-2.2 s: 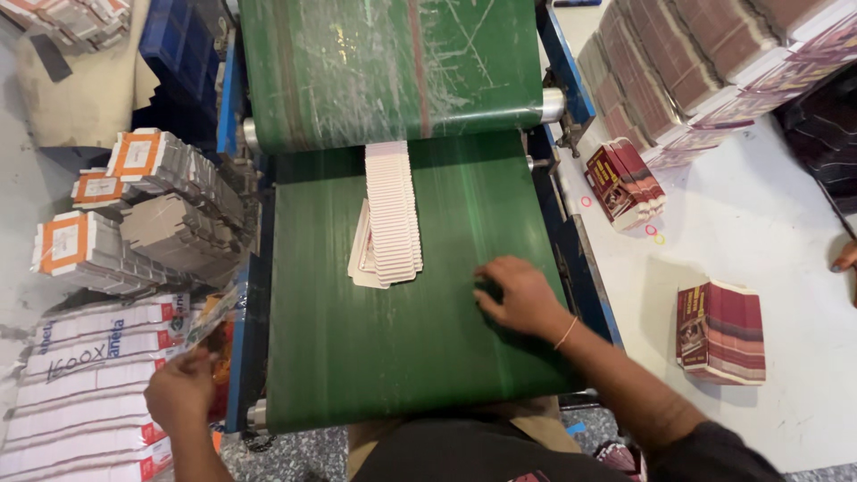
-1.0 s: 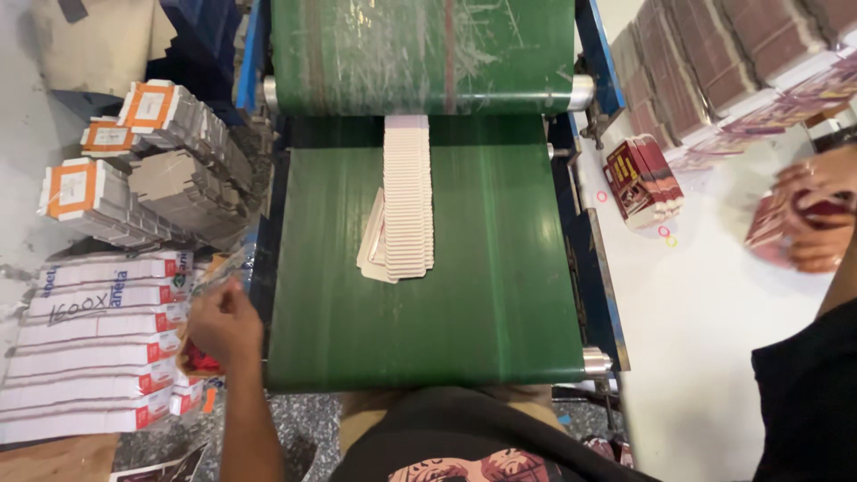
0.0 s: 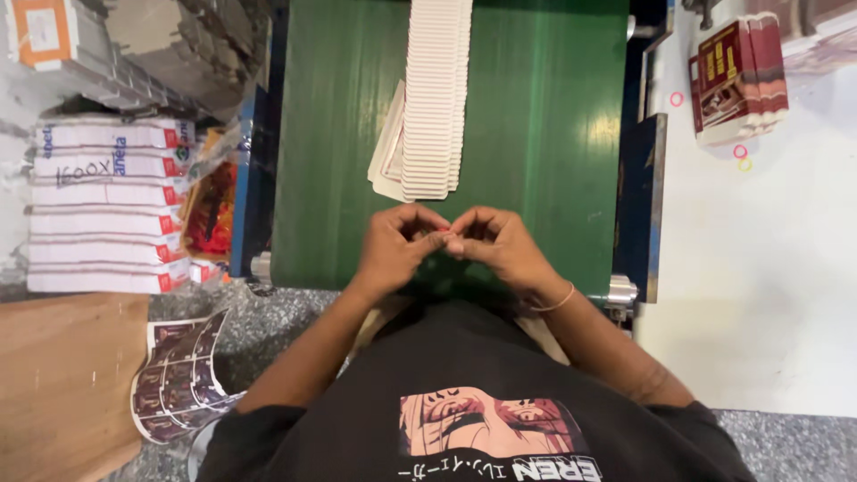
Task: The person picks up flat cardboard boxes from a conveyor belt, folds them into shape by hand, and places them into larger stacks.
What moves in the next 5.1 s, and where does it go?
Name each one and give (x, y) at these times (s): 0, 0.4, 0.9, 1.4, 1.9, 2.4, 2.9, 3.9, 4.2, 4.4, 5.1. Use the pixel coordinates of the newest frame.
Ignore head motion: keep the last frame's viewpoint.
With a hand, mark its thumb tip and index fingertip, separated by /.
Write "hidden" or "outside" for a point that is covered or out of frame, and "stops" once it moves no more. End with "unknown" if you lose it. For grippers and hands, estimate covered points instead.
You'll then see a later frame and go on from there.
stack of flat maroon cartons: (431, 114) (431, 114) (431, 114) (455, 114) (450, 113) (439, 103) (439, 143) (431, 153) (503, 200) (578, 63) (557, 48)
left hand: (444, 228)/(438, 224) (455, 230)/(453, 232) (377, 157)/(367, 151) (405, 179)/(390, 177) (400, 166)/(392, 167) (401, 174)/(406, 161) (410, 207)/(412, 172) (426, 166)/(422, 128) (465, 265)/(469, 191) (524, 160)/(547, 79) (589, 54)/(557, 14)
right hand: (453, 240)/(451, 232) (497, 243)/(489, 244) (504, 201)/(506, 171) (458, 169)/(451, 181) (466, 163)/(445, 169) (457, 168)/(434, 171) (446, 207)/(444, 212) (439, 139)/(452, 89) (499, 237)/(545, 162) (555, 125)/(635, 33) (578, 86)/(592, 60)

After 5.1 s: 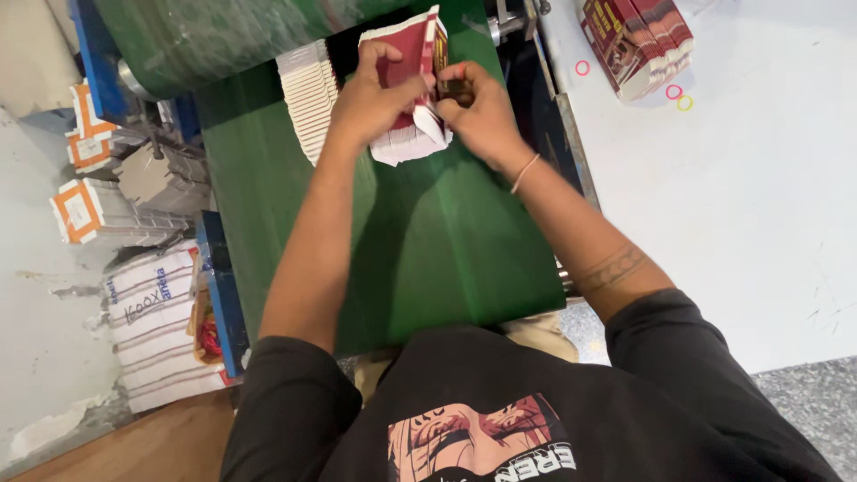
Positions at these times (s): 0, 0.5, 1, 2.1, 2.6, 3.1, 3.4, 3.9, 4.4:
stack of flat maroon cartons: (407, 83) (419, 69) (408, 54) (462, 313) (455, 220) (397, 265) (405, 240) (428, 185) (427, 182)
left hand: (429, 79)/(395, 56) (451, 82)/(407, 61) (411, 46)/(397, 21) (425, 288)/(442, 278) (287, 232)/(299, 204) (350, 273)/(366, 232) (365, 271)/(361, 256) (382, 189)/(370, 178) (403, 248)/(388, 259)
right hand: (441, 105)/(445, 79) (411, 176)/(450, 87) (406, 81)/(449, 22) (497, 336)/(453, 289) (495, 267)/(469, 243) (413, 296)/(397, 201) (430, 249)/(415, 203) (464, 203)/(441, 189) (450, 180)/(438, 168)

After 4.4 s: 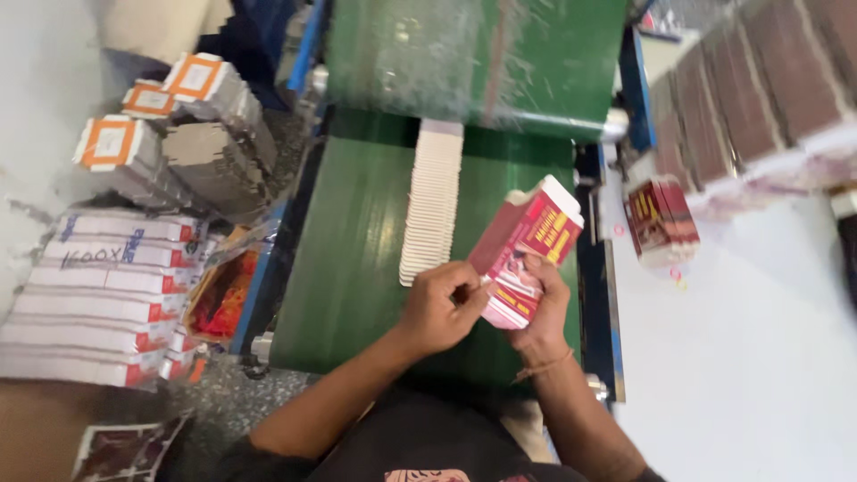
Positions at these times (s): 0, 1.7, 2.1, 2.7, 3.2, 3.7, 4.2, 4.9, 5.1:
stack of flat maroon cartons: (433, 201) (433, 201) (433, 201) (433, 201) (433, 201) (431, 226) (433, 272) (549, 190) (539, 183)
red rubber band: hidden hidden hidden (394, 266) (446, 278) (478, 227) hidden hidden hidden
left hand: (497, 290)/(476, 293) (215, 287)/(215, 287) (209, 289)/(204, 288) (389, 269)/(394, 271) (387, 301)/(388, 293) (418, 267)/(395, 247) (404, 315)/(396, 264) (512, 251)/(528, 153) (523, 247)/(533, 157)

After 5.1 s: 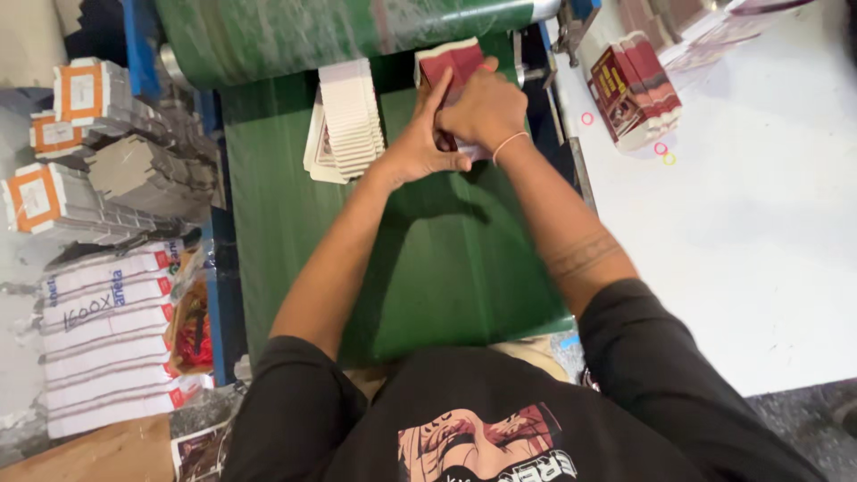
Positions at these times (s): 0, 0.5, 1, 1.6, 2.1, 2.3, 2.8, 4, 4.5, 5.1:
stack of flat maroon cartons: (453, 91) (469, 237) (470, 303) (468, 294) (443, 261) (442, 256) (487, 207) (671, 249) stops
stack of flat maroon cartons: (345, 120) (345, 120) (345, 120) (345, 120) (345, 120) (345, 120) (345, 120) (368, 184) stops
left hand: (472, 167)/(450, 67) (470, 272)/(469, 192) (466, 266)/(479, 261) (428, 247)/(442, 246) (390, 270)/(392, 189) (420, 271)/(441, 230) (467, 282)/(454, 268) (339, 215)/(325, 201) (346, 206)/(340, 214) (357, 216)/(371, 210)
right hand: (443, 116)/(493, 69) (492, 273)/(482, 210) (516, 327)/(453, 284) (517, 317)/(454, 262) (465, 308)/(452, 227) (451, 304)/(449, 236) (504, 219)/(492, 217) (449, 215)/(440, 211) (400, 197)/(381, 201) (393, 216)/(409, 199)

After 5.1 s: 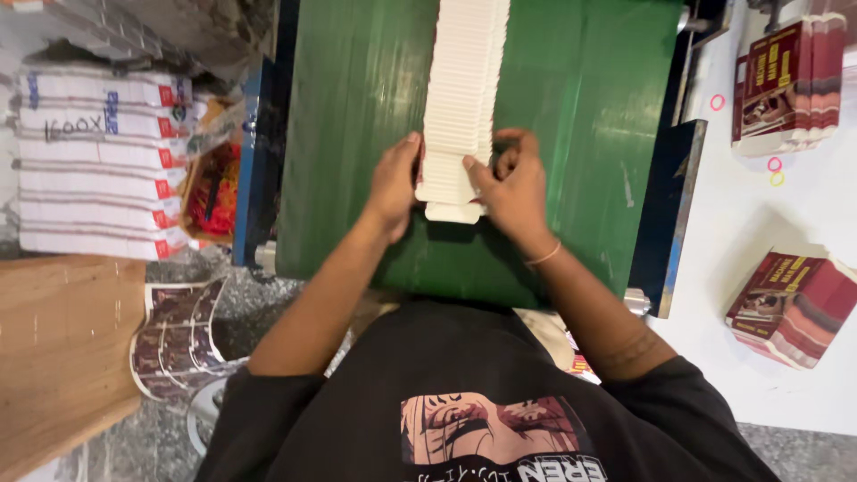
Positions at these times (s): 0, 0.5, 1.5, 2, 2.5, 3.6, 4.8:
stack of flat maroon cartons: (459, 114) (462, 51) (581, 35) (590, 26) (626, 161) (473, 220) (510, 226)
left hand: (424, 143)/(440, 137) (443, 31)/(435, 22) (558, 127)/outside (575, 130)/(555, 39) (215, 213)/(216, 205) (407, 221)/(415, 218) (458, 149)/(491, 135)
right hand: (469, 159)/(492, 142) (457, 40)/outside (552, 136)/(620, 8) (515, 120)/(547, 43) (588, 218)/(606, 198) (513, 295)/(494, 206) (564, 296)/(574, 195)

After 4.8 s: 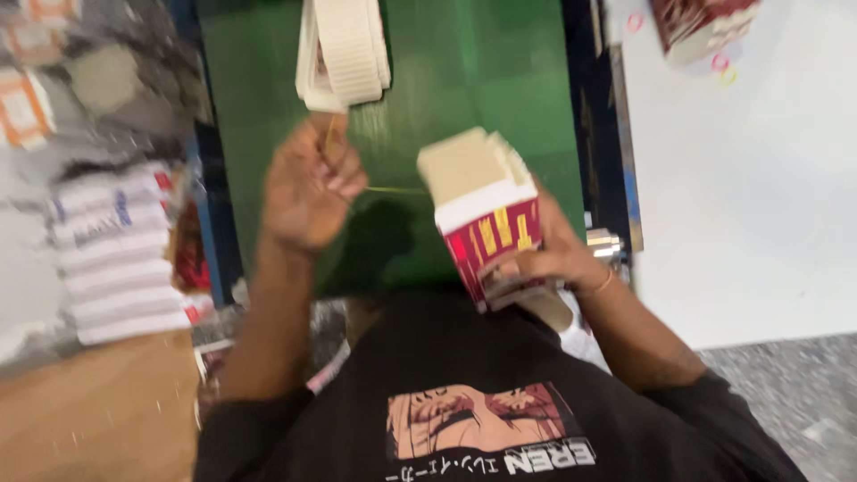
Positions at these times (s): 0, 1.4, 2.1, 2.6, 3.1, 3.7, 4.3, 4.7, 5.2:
stack of flat maroon cartons: (482, 218) (774, 240) (774, 240) (774, 240) (774, 240) (774, 240) hidden hidden hidden
red rubber band: hidden hidden hidden (184, 278) (186, 272) (189, 254) (192, 233) (217, 203) (182, 212)
left hand: (341, 162)/(374, 141) (243, 275)/(247, 264) (222, 280)/(222, 280) (181, 281)/(186, 280) (191, 279)/(194, 275) (193, 288)/(194, 280) (220, 271)/(224, 274) (196, 264)/(197, 267) (186, 259)/(193, 254)
right hand: (505, 267)/(492, 171) (563, 158)/(560, 152) (569, 195)/(575, 187) (300, 258)/(284, 244) (188, 278)/(192, 270) (176, 293)/(207, 317) (202, 264)/(187, 252) (211, 235)/(198, 225) (183, 253)/(163, 234)

